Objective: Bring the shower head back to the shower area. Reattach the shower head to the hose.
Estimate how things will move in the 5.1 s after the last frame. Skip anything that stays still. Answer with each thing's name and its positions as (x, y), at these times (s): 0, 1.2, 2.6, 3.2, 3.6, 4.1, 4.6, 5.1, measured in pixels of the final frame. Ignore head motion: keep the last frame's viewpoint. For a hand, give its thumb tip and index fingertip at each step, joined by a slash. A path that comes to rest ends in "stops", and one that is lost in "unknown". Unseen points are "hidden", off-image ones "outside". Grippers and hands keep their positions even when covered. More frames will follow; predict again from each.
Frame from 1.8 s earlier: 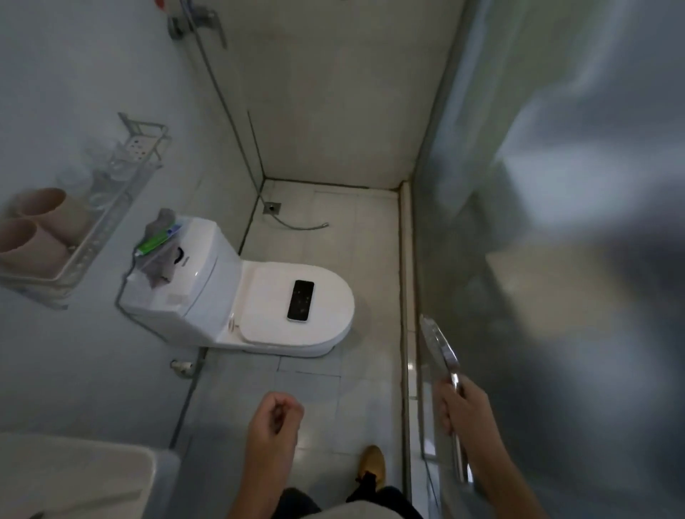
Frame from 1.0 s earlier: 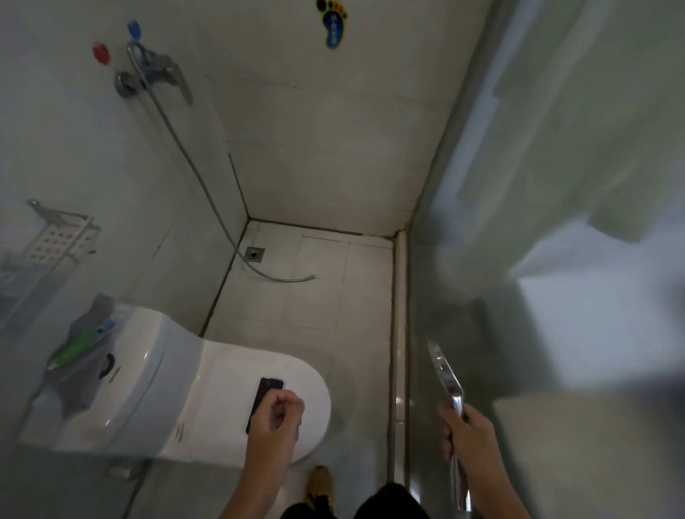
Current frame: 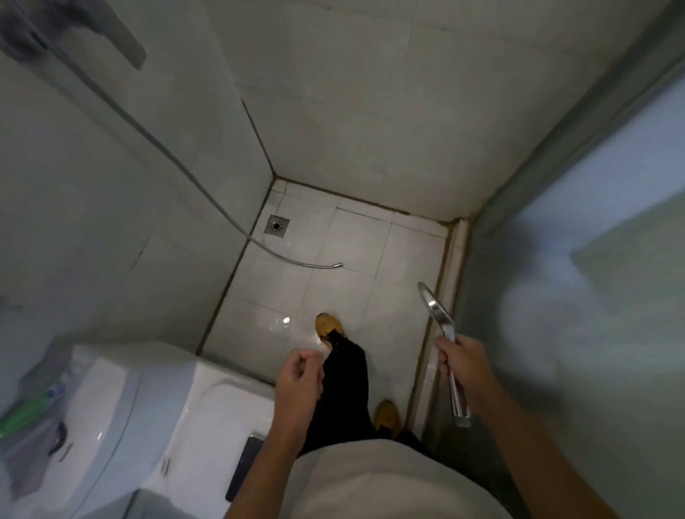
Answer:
chrome shower head: (446, 327) (377, 241) (372, 248) (363, 225) (363, 172) (365, 88) (365, 33) (384, 51)
grey flexible shower hose: (193, 180) (193, 180) (280, 255) (265, 228) (251, 188) (189, 114) (176, 100) (173, 91)
left hand: (320, 356)/(324, 367) (336, 259)/(336, 261) (337, 271)/(334, 263) (333, 234)/(332, 232) (324, 187)/(326, 187) (318, 125)/(317, 125) (322, 103)/(325, 123) (331, 94)/(329, 104)
right hand: (437, 343)/(435, 350) (373, 249)/(372, 249) (368, 255)/(367, 255) (359, 229)/(356, 231) (357, 176)/(355, 171) (353, 93)/(348, 91) (354, 42)/(346, 42) (374, 57)/(366, 51)

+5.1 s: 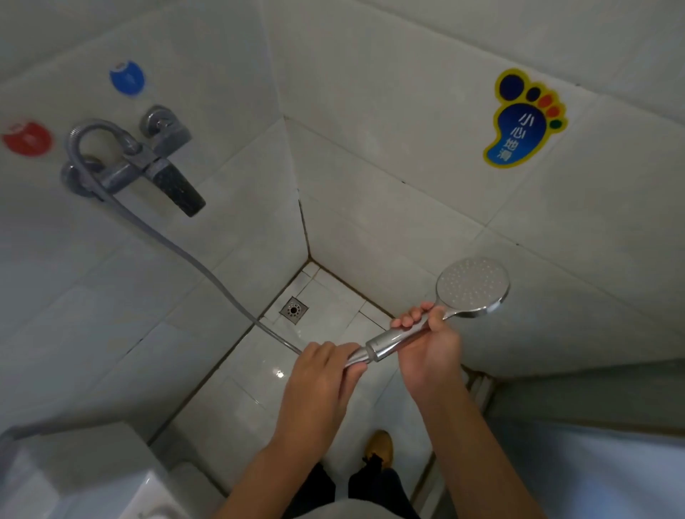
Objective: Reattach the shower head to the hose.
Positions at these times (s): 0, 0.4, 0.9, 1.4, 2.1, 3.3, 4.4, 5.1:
chrome shower head: (443, 310) (445, 316) (452, 322) (454, 325) (455, 331) (457, 327) (456, 323) (452, 319)
grey flexible shower hose: (208, 275) (201, 283) (203, 288) (201, 294) (207, 289) (212, 289) (217, 292) (194, 303)
left hand: (366, 363)/(363, 354) (354, 349)/(368, 385) (356, 367)/(366, 391) (357, 367)/(372, 401) (356, 364)/(374, 397) (369, 364)/(381, 382) (373, 371)/(388, 394) (369, 365)/(375, 400)
right hand: (431, 305)/(422, 307) (434, 312)/(426, 312) (438, 318)/(427, 323) (440, 320)/(430, 325) (440, 324)/(430, 330) (441, 324)/(430, 329) (443, 318)/(432, 325) (441, 312)/(428, 322)

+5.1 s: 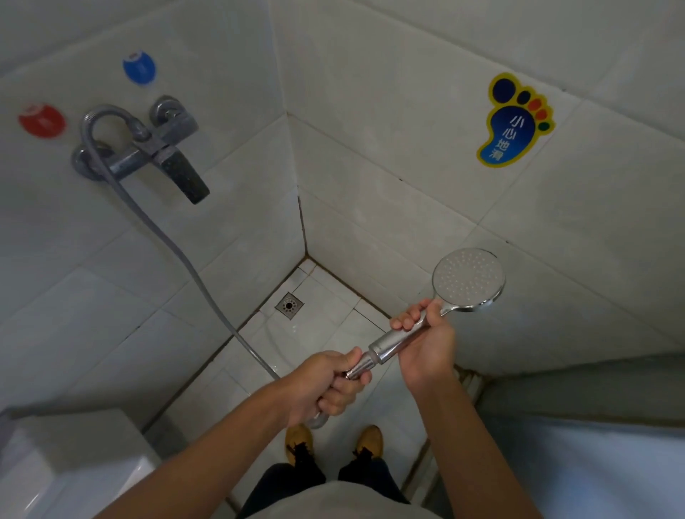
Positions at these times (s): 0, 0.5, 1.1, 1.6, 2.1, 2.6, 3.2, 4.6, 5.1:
chrome shower head: (442, 305) (451, 318) (457, 305) (445, 312) (454, 318) (454, 315) (450, 306) (468, 288) (470, 294)
grey flexible shower hose: (199, 282) (219, 278) (210, 287) (210, 288) (213, 284) (204, 288) (219, 279) (231, 272) (198, 287)
left hand: (363, 346)/(368, 378) (370, 365)/(358, 377) (361, 364)/(365, 391) (363, 357)/(374, 390) (378, 375)/(366, 374) (376, 373)/(377, 398) (377, 354)/(372, 392) (377, 346)/(396, 362) (374, 344)/(401, 374)
right hand: (432, 300)/(420, 308) (434, 309)/(425, 314) (447, 296)/(435, 306) (435, 304)/(422, 312) (442, 306)/(428, 316) (441, 306)/(429, 316) (438, 297)/(432, 312) (451, 277)/(446, 292) (453, 280)/(448, 295)

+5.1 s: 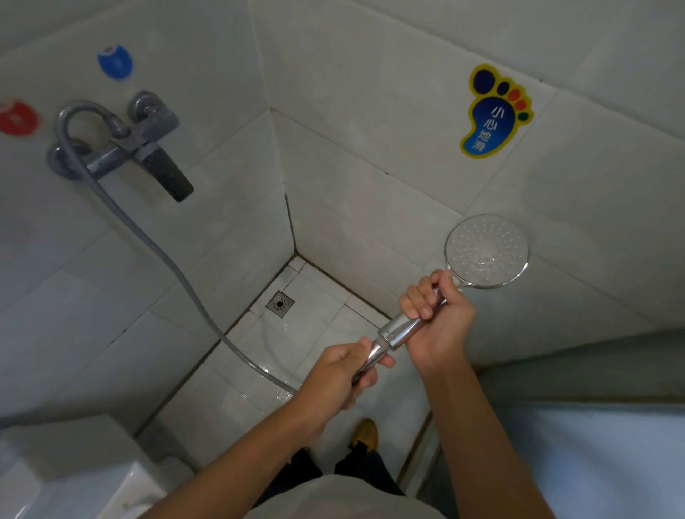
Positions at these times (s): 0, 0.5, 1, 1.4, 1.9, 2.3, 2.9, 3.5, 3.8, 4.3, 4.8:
chrome shower head: (456, 281) (460, 287) (463, 295) (463, 294) (465, 298) (460, 293) (463, 288) (472, 286) (483, 283) (475, 294) (469, 286)
grey flexible shower hose: (185, 284) (208, 279) (195, 284) (186, 281) (214, 276) (184, 283) (204, 277) (193, 274) (194, 280) (198, 284) (193, 286)
left hand: (364, 334)/(392, 362) (374, 345)/(389, 362) (389, 363)/(386, 351) (385, 350)/(389, 352) (371, 369)/(368, 371) (375, 345)/(381, 380) (388, 357)/(384, 371) (372, 340)/(392, 360) (378, 360)/(393, 366) (371, 359)/(383, 340) (369, 354)/(384, 342)
right hand: (440, 269)/(435, 284) (443, 275)/(438, 289) (447, 281)/(441, 296) (448, 281)/(441, 295) (450, 282)/(439, 302) (444, 279)/(441, 300) (447, 273)/(443, 292) (456, 270)/(449, 291) (465, 266)/(462, 286) (457, 276)/(456, 294) (452, 267)/(446, 290)

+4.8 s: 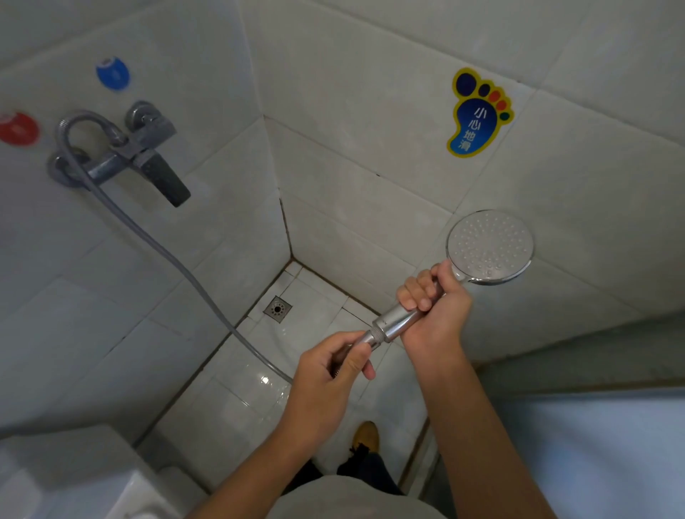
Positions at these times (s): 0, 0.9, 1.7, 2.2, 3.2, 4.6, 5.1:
chrome shower head: (457, 275) (458, 275) (455, 270) (457, 268) (459, 272) (466, 283) (439, 261)
grey flexible shower hose: (194, 281) (205, 283) (203, 276) (206, 272) (207, 274) (193, 278) (208, 276)
left hand: (364, 343)/(378, 331) (377, 354)/(370, 344) (373, 334)/(373, 332) (361, 320)/(372, 347) (369, 324)/(380, 346) (381, 344)/(370, 342) (388, 365)/(379, 373)
right hand: (441, 258)/(436, 279) (441, 258)/(434, 284) (437, 255)/(432, 278) (440, 251)/(434, 275) (442, 257)/(436, 283) (443, 265)/(436, 279) (416, 249)/(418, 273)

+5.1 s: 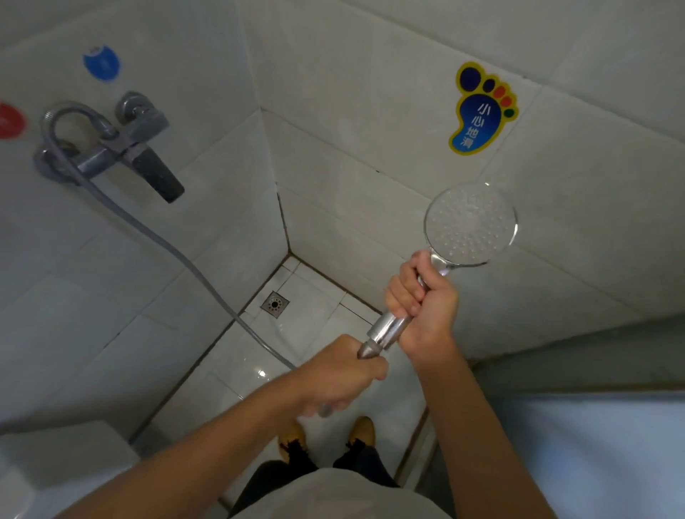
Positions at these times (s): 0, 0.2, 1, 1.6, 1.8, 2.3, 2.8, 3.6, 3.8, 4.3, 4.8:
chrome shower head: (440, 264) (437, 253) (426, 265) (454, 281) (446, 271) (473, 257) (470, 260) (471, 265) (473, 263) (478, 262) (466, 256)
grey flexible shower hose: (201, 278) (192, 278) (214, 273) (170, 282) (193, 281) (203, 281) (199, 272) (185, 275) (186, 274) (202, 273) (193, 276)
left hand: (386, 370)/(377, 379) (395, 371)/(375, 372) (386, 373)/(378, 378) (372, 339)/(364, 355) (376, 358)/(367, 369) (371, 349)/(388, 327) (350, 328)/(365, 321) (373, 327)/(376, 342) (359, 319)/(375, 358) (362, 335)/(370, 350) (365, 333)/(370, 347)
right hand: (417, 251)/(418, 277) (413, 245)/(415, 265) (403, 253)/(404, 278) (430, 267)/(426, 273) (416, 255)/(420, 278) (449, 240)/(450, 259) (448, 244)/(449, 264) (449, 247)/(447, 265) (451, 247)/(450, 265) (455, 244)/(454, 262) (439, 237)/(439, 263)

